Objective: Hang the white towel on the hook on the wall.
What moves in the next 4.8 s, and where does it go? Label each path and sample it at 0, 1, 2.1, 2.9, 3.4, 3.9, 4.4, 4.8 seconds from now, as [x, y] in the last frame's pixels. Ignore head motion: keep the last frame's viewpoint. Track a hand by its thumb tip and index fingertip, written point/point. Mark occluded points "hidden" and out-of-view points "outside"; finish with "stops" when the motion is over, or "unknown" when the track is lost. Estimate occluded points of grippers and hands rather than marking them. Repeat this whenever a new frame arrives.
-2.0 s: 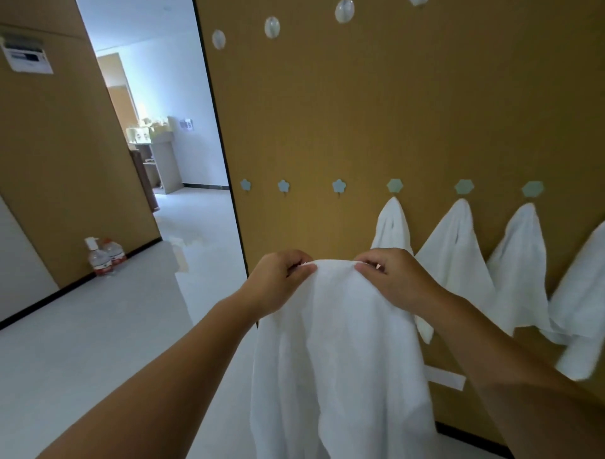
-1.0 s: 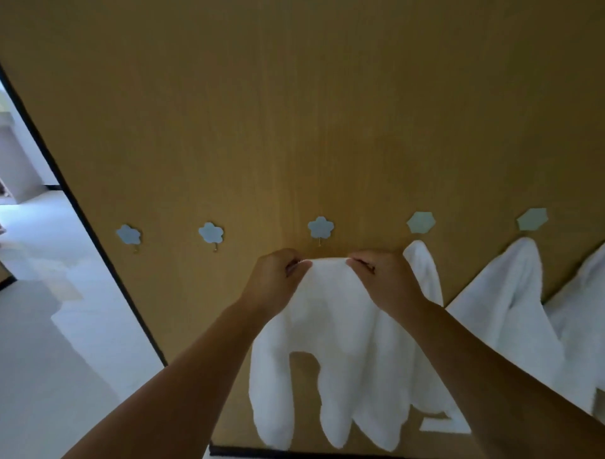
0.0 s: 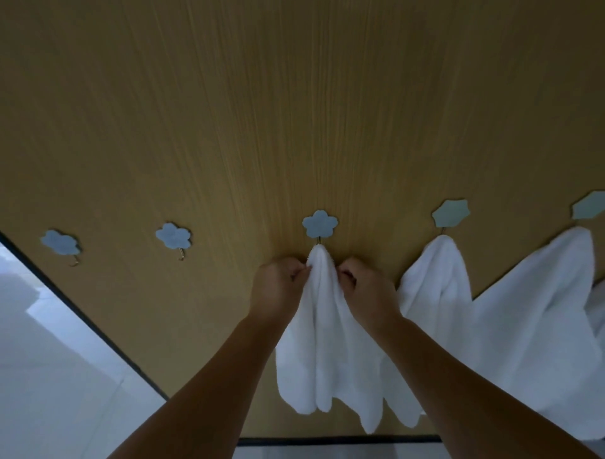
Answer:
white towel: [326, 336] [330, 387] hidden hidden hidden hidden hidden hidden
left hand: [305, 266]/[302, 282] [384, 300]/[385, 301] outside unknown
right hand: [340, 269]/[339, 277] [507, 333]/[495, 329] unknown

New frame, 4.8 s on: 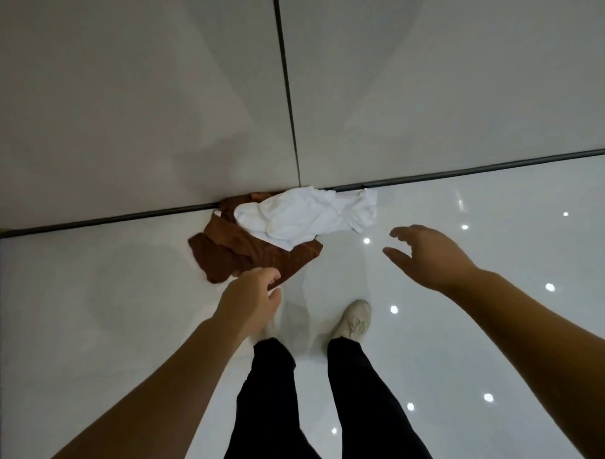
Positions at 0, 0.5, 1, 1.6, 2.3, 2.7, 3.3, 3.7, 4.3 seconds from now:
white towel: [291, 216] [291, 216] [293, 214] [300, 209] [322, 114] hidden hidden hidden hidden
left hand: [278, 287]/[278, 270] [272, 241]/[271, 237] [269, 208]/[274, 193] [284, 192]/[285, 194] unknown
right hand: [383, 247]/[390, 230] [327, 261]/[332, 255] [316, 252]/[318, 247] [312, 227]/[314, 216] unknown

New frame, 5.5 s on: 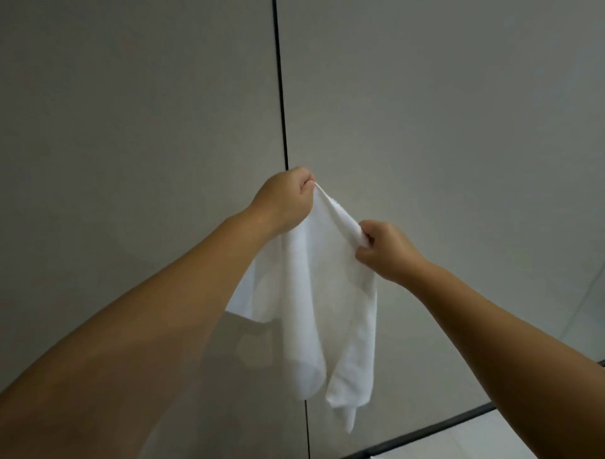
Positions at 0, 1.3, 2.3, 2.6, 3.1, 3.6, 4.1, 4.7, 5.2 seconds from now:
white towel: [317, 298] [105, 417] hidden hidden hidden hidden hidden hidden hidden
left hand: [307, 178]/[309, 190] [56, 318]/[53, 340] unknown
right hand: [365, 250]/[366, 251] [130, 307]/[127, 322] unknown

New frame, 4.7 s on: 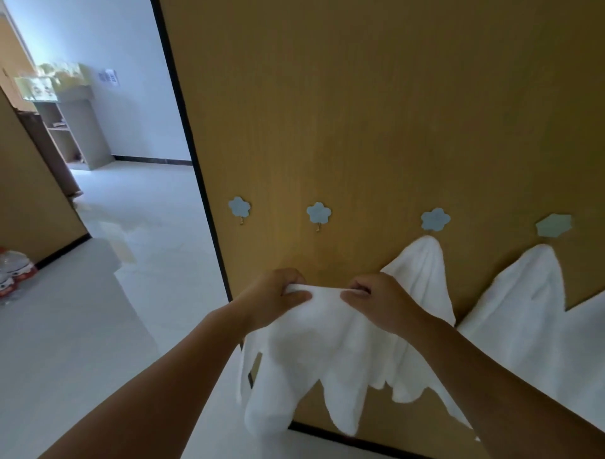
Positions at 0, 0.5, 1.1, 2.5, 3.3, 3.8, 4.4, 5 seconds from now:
white towel: [312, 350] [300, 280] [306, 276] [298, 315] hidden hidden hidden hidden
left hand: [310, 291]/[309, 294] [300, 221]/[296, 230] [300, 220]/[300, 228] [327, 278]/[332, 276] outside outside unknown
right hand: [343, 292]/[355, 304] [329, 228]/[332, 236] [330, 224]/[336, 233] [381, 308]/[384, 307] outside unknown

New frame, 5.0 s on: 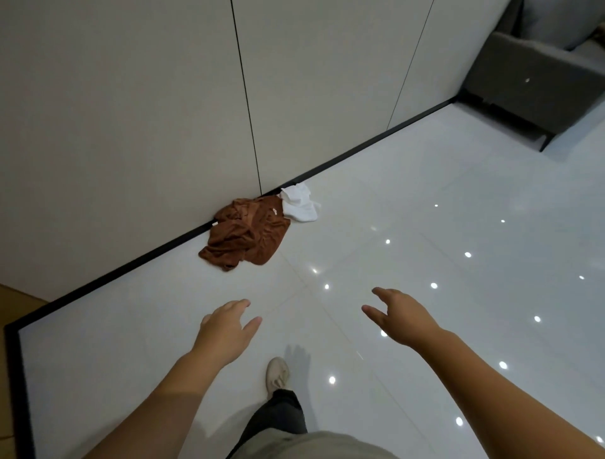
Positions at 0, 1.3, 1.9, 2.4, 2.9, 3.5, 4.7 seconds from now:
white towel: [300, 203] [300, 203] [300, 203] [300, 203] [305, 168] [342, 14] outside
left hand: [259, 313]/[247, 296] [306, 140]/[296, 143] [301, 160]/[296, 161] [298, 198]/[296, 197] [300, 169]/[300, 170] outside outside
right hand: [364, 305]/[374, 285] [358, 113]/[363, 115] [335, 155]/[338, 157] [317, 204]/[320, 204] [321, 165]/[319, 167] outside outside

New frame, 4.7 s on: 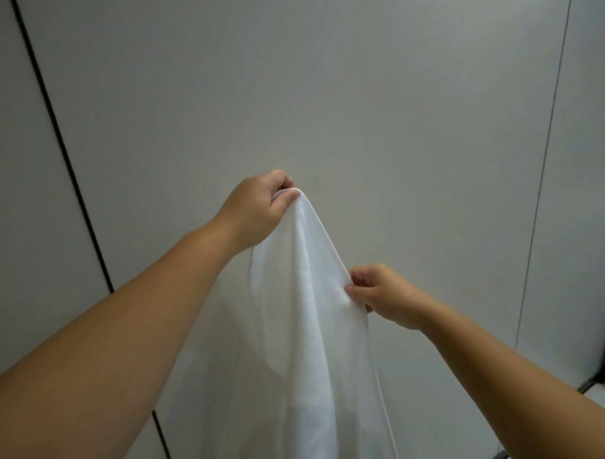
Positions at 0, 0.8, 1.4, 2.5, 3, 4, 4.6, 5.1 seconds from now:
white towel: [307, 331] [322, 351] [224, 354] outside hidden hidden hidden hidden
left hand: [296, 188]/[292, 195] [289, 233]/[287, 243] [178, 285]/[181, 268] outside unknown
right hand: [346, 289]/[340, 297] [304, 248]/[312, 257] [226, 246]/[234, 265] outside unknown

